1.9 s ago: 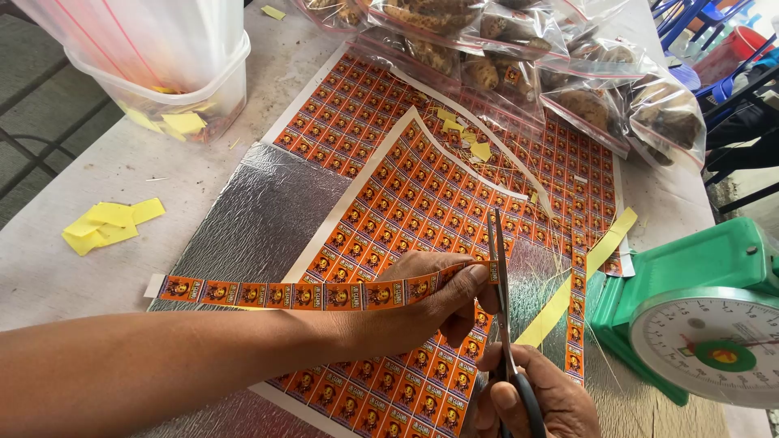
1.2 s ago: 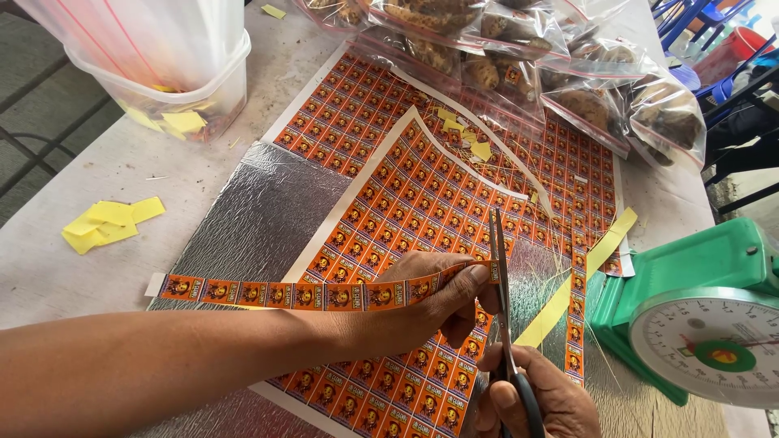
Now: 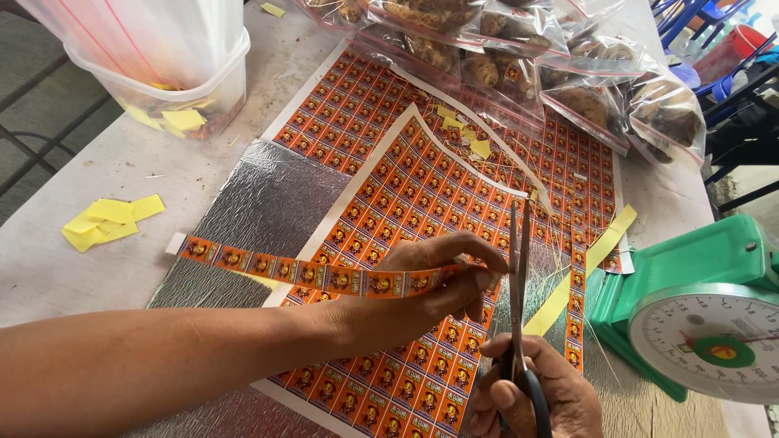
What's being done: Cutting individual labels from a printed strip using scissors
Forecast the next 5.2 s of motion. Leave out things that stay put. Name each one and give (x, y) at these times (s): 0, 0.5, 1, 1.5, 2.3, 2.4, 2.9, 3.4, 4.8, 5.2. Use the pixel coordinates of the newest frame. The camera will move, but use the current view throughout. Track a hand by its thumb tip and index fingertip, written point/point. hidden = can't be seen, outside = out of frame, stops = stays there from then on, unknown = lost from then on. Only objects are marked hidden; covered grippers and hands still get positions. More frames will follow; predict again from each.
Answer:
strip of orange printed labels: (338, 280) (310, 292) (311, 286) (352, 255) (382, 206) (388, 205) (395, 222) (378, 245) (337, 273) (335, 272)
left hand: (494, 280)/(505, 273) (473, 249)/(499, 205) (478, 246)/(483, 217) (491, 284)/(503, 275) (484, 262)/(500, 284) (483, 266)/(505, 281) (474, 275)/(492, 280) (481, 272)/(482, 299) (466, 235)/(465, 259) (466, 235)/(455, 267)
right hand: (494, 381)/(484, 352) (496, 379)/(479, 352) (496, 380)/(481, 352) (501, 376)/(496, 342) (493, 386)/(480, 351) (495, 386)/(480, 351) (492, 386)/(479, 349) (496, 387)/(484, 346) (499, 393)/(480, 357) (499, 381)/(483, 355)

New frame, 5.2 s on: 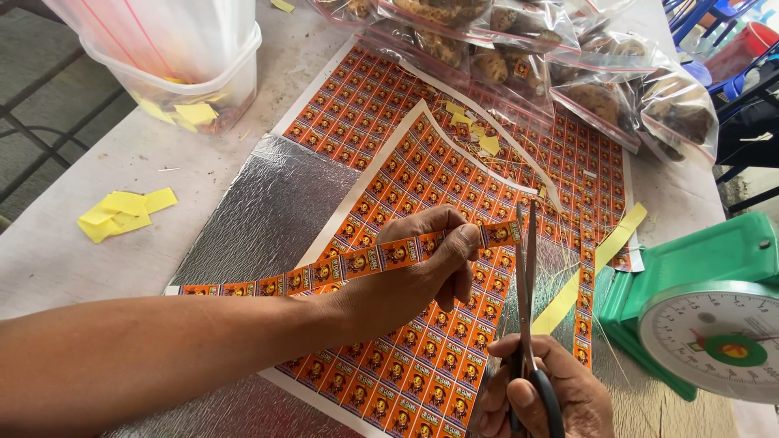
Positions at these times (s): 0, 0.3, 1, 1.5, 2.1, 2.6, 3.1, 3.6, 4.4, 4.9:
strip of orange printed labels: (347, 265) (350, 265) (347, 261) (347, 265) (344, 277) (342, 266) (356, 272) (363, 270) stops
left hand: (479, 230)/(467, 262) (490, 246)/(490, 276) (475, 223)/(475, 261) (479, 231)/(483, 262) (482, 230)/(487, 256) (470, 220)/(477, 250) (502, 259)/(497, 289) (499, 256)/(493, 296) stops

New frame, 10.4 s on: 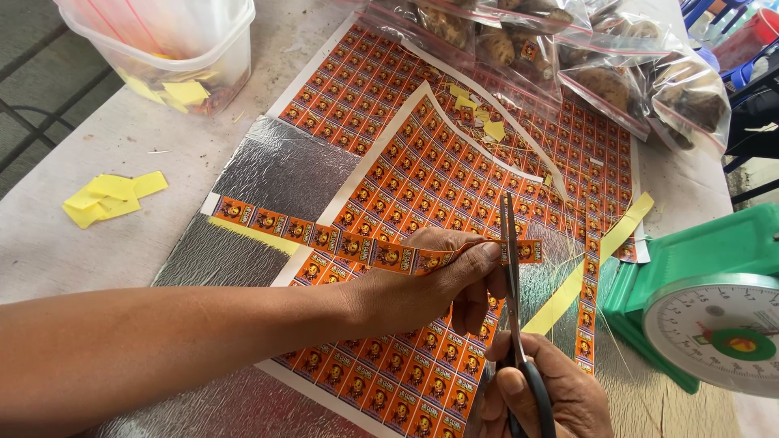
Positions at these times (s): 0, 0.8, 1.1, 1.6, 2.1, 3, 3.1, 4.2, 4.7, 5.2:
strip of orange printed labels: (371, 252) (351, 255) (350, 257) (351, 260) stops

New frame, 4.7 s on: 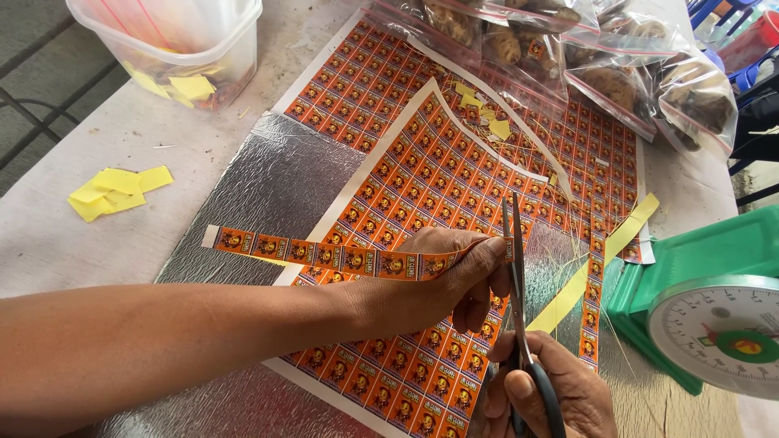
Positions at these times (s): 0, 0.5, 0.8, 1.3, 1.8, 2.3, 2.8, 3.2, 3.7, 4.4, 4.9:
black-handled scissors: (521, 330) (520, 330) (520, 329) (519, 329) (519, 328) (518, 329) (536, 317) (534, 315) (530, 315) (511, 324) (526, 319)
strip of orange printed labels: (357, 260) (356, 260) (356, 260) (358, 259) (358, 256) (360, 256) (360, 260) (356, 252) (361, 195) (362, 192) (360, 205)
left hand: (504, 242)/(499, 298) (504, 242)/(496, 299) (504, 242)/(494, 300) (504, 240)/(497, 298) (506, 241)/(496, 299) (507, 242)/(502, 297) (501, 233)/(512, 260) (504, 236)/(503, 233) (466, 202)/(496, 211) (481, 209)/(481, 233) (476, 205)/(491, 213)
right hand: (509, 370)/(491, 355) (511, 370)/(493, 353) (508, 369)/(493, 354) (506, 369)/(491, 356) (505, 368)/(493, 354) (500, 366)/(492, 353) (518, 349)/(500, 327) (516, 342)/(497, 325) (511, 345)/(495, 326) (502, 363)/(481, 344) (511, 362)/(486, 337)

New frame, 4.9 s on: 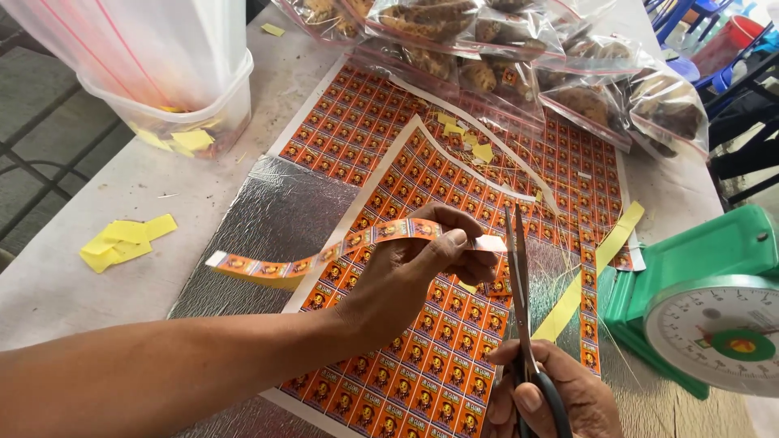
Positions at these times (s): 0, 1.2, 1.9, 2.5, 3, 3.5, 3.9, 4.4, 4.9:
black-handled scissors: (526, 337) (522, 341) (517, 348) (514, 348) (511, 349) (514, 347) stops
strip of orange printed labels: (355, 241) (362, 273) (350, 265) (354, 269) (375, 297) (381, 305) (383, 309) stops
trimmed sheet of orange labels: (408, 269) (408, 269) (408, 269) (408, 269) (433, 293) (440, 298) stops
left hand: (463, 233)/(478, 238) (485, 262)/(473, 264) (450, 220)/(458, 257) (448, 220)/(457, 257) (480, 257)/(482, 293) (483, 262)/(486, 305) (486, 268)/(491, 312) stops
right hand: (514, 381)/(489, 358) (512, 386)/(490, 358) (512, 399)/(489, 374) (505, 393)/(488, 376) (508, 398)/(485, 373) (508, 396)/(489, 371) (507, 393)/(489, 371) stops

